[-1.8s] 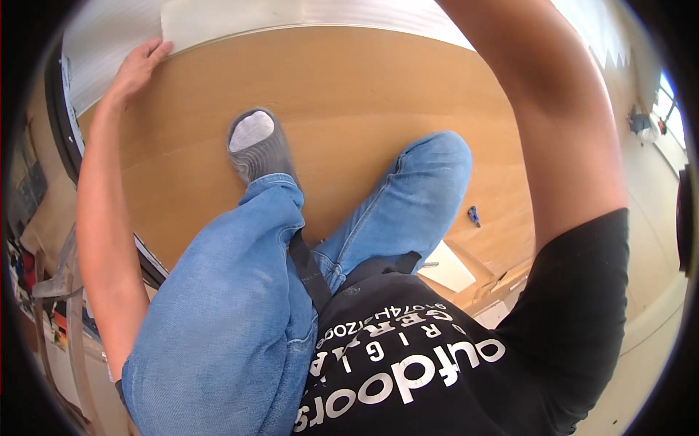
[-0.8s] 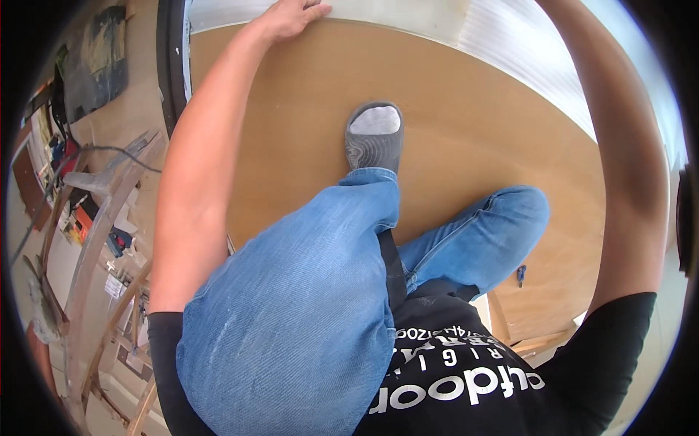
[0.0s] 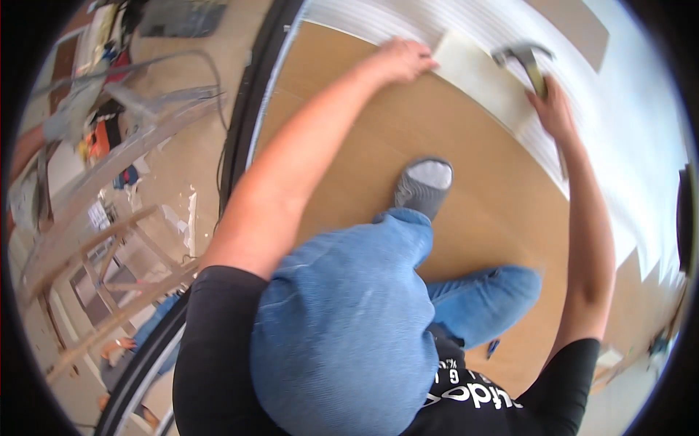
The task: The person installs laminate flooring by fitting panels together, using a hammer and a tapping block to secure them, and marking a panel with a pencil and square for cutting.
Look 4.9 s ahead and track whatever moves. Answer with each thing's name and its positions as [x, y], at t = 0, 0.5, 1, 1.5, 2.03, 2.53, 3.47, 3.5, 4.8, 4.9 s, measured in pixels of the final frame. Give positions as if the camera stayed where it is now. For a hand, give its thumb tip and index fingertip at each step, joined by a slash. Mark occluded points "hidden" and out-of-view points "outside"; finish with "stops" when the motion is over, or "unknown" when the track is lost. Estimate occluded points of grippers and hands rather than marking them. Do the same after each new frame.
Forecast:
claw hammer: [535, 76] [461, 30] [433, 14] outside outside outside [608, 228] [606, 246] [525, 321] [525, 321]
white tapping block: [483, 78] [405, 28] [386, 30] [386, 30] [386, 30] [386, 30] [585, 191] [589, 211] [536, 308] [536, 308]
left hand: [434, 68]/[421, 62] [360, 16]/[351, 18] [361, 112]/[346, 77] [361, 132]/[347, 94] unknown
right hand: [525, 89]/[536, 82] [454, 46]/[470, 41] [435, 29]/[447, 20] [461, 12]/[463, 1] [465, 7]/outside [464, 11]/outside [596, 220]/[602, 220] [592, 240]/[598, 241] [512, 310]/[519, 318] [510, 317]/[518, 325]

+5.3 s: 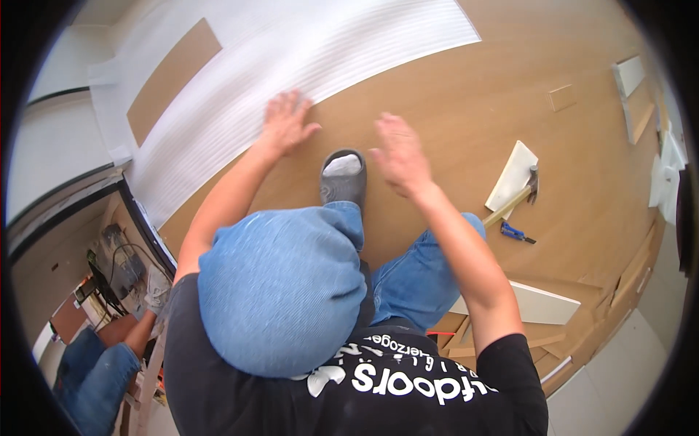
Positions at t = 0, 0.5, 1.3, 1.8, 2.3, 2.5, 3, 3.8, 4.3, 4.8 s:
metal try square: [479, 314] [479, 314] [479, 314] [479, 314] [473, 314] [464, 344] [459, 359] hidden hidden hidden
laminate panel with white underside: [529, 303] [529, 303] [529, 303] [529, 303] [529, 303] [529, 303] [539, 320] [560, 316] [638, 340] [603, 303]
left hand: [313, 127]/[303, 101] [259, 88]/[246, 72] [254, 88]/[244, 68] [330, 107]/[362, 118] [370, 80]/[390, 95] [381, 83]/[399, 97] [398, 104]/[413, 109] outside [593, 304]/[604, 307] [589, 326]/[603, 322]
right hand: [378, 150]/[383, 121] [465, 80]/[479, 67] [470, 82]/[488, 72] [524, 267]/[526, 274] [469, 301]/[468, 313] [463, 318]/[463, 327] [464, 293]/[458, 299] [529, 307]/[524, 297] [577, 300]/[577, 290] [578, 275]/[579, 264]

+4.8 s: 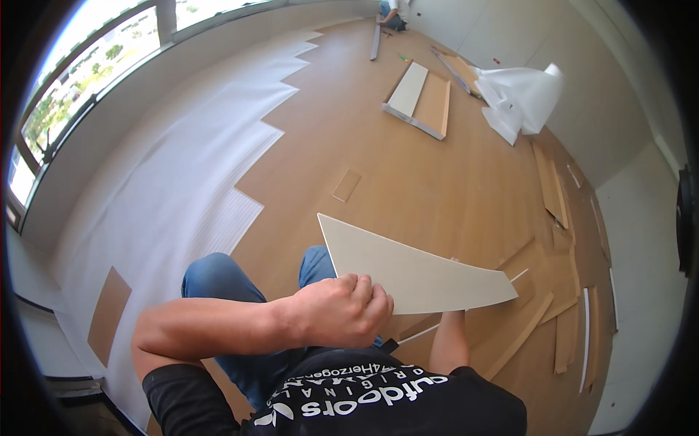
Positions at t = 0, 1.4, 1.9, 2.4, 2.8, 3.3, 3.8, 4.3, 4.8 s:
laminate panel with white underside: [413, 275] [201, 282] [185, 249] [189, 246] [189, 243] [195, 243] [199, 250] [191, 282] [192, 316]
left hand: [364, 304]/[374, 291] [172, 295]/[170, 312] [139, 333]/[140, 347] [136, 341]/[138, 354] [133, 341]/[135, 356] [129, 344]/[135, 357] [137, 345]/[141, 354] [144, 342]/[148, 352] [153, 324]/[158, 334]
right hand: [462, 267]/[457, 261] [271, 231]/[264, 237] [248, 238]/[251, 248] [243, 245]/[247, 257] [243, 244]/[248, 256] [244, 244]/[249, 258] [242, 244]/[250, 258] [244, 243]/[252, 254] [251, 239]/[260, 243]

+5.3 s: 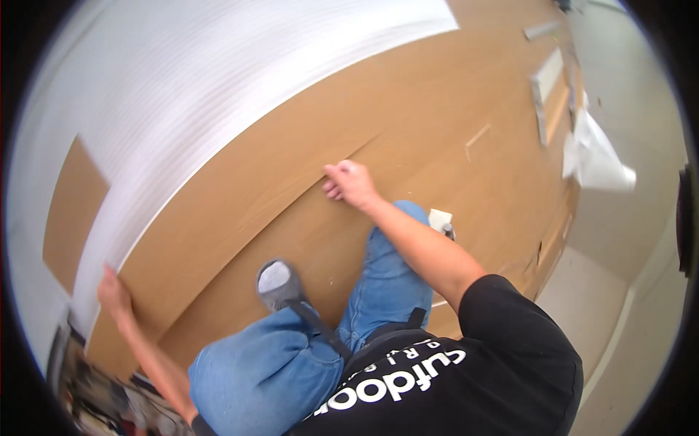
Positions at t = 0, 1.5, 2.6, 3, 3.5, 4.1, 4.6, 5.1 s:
claw hammer: hidden hidden hidden [461, 248] [470, 143] [380, 32] [376, 41] [374, 37]
laminate panel with white underside: [240, 196] [200, 224] [261, 179] [272, 169] stops
left hand: [113, 257]/[118, 270] [118, 236]/[124, 245] [151, 208]/[148, 212] [207, 190]/[190, 166] [208, 215]/[183, 182] [212, 215]/[188, 176] stops
right hand: [334, 167]/[337, 177] [342, 154]/[351, 164] [451, 222]/[457, 225] [444, 248]/[446, 253] [455, 147]/[461, 135] [402, 33]/[400, 24] [408, 31]/[406, 22] [413, 32]/[413, 23]

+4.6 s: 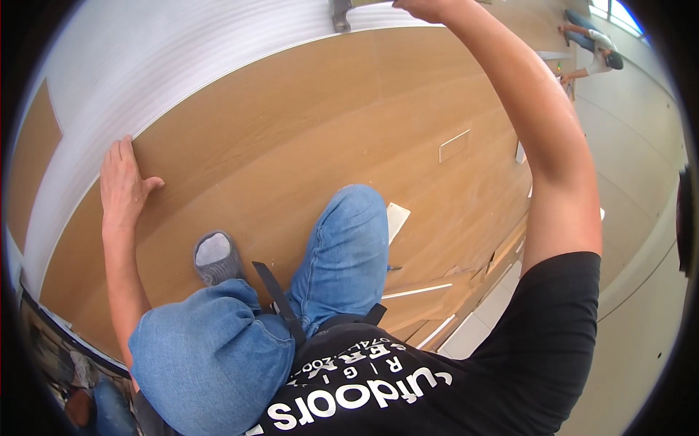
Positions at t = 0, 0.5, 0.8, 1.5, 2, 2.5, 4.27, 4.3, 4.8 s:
claw hammer: [358, 5] [356, 1] [359, 57] [280, 212] stops
laminate panel with white underside: [213, 125] [213, 125] [213, 125] [213, 125] [96, 240] [92, 251] [350, 162] stops
left hand: [150, 181]/[129, 137] [153, 178]/[133, 133] [170, 162]/[148, 128] [73, 247]/[60, 247] [57, 244]/[50, 245] [52, 245]/[50, 248] [121, 246]/[120, 228] [119, 244]/[124, 226] [142, 230]/[173, 213]
right hand: [397, 2]/outside [402, 4]/outside [375, 72]/[368, 50] [241, 157]/[227, 150] [130, 159]/[117, 146] [124, 165]/[111, 152] [405, 263]/[410, 266] [400, 280]/[402, 284] [356, 293]/[346, 304]

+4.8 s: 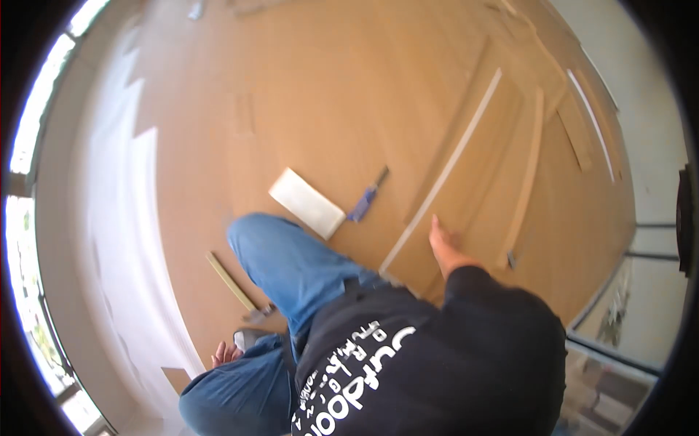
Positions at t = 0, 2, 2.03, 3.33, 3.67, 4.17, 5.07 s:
wood-look laminate panel: [464, 191] [464, 191] [464, 191] [464, 191] [464, 191] [464, 180] [441, 179]

